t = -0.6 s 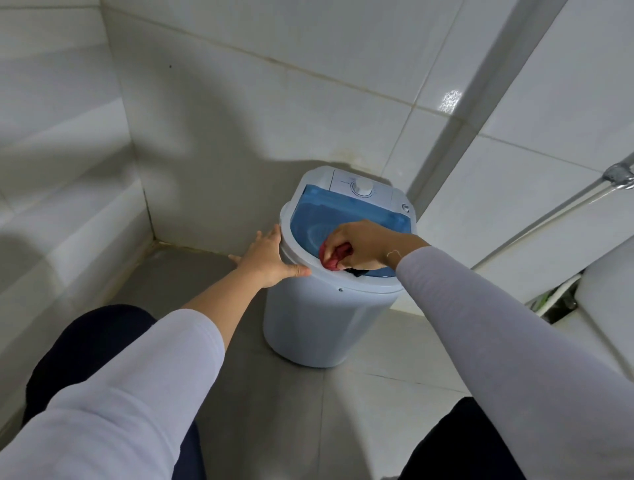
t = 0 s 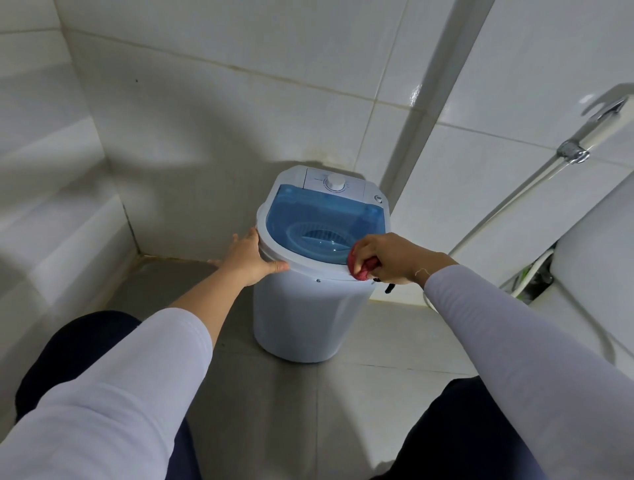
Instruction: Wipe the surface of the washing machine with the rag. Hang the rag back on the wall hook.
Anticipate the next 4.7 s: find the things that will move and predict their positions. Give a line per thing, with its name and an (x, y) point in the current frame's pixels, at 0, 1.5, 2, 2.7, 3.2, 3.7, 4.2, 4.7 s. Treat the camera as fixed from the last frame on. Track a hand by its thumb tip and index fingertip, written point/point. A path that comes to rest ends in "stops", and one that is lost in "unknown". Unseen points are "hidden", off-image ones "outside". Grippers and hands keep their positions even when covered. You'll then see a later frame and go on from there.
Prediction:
red rag with black trim: (363, 265) (349, 168) (350, 163) (317, 102) (256, 102) outside outside outside
left hand: (290, 262)/(259, 227) (335, 128)/(326, 123) (344, 141)/(339, 138) (262, 97)/(283, 84) (259, 79)/(272, 77) outside outside outside
right hand: (369, 273)/(354, 272) (356, 132)/(357, 126) (370, 143)/(358, 131) (342, 48)/(337, 30) (272, 50)/(267, 30) outside outside outside

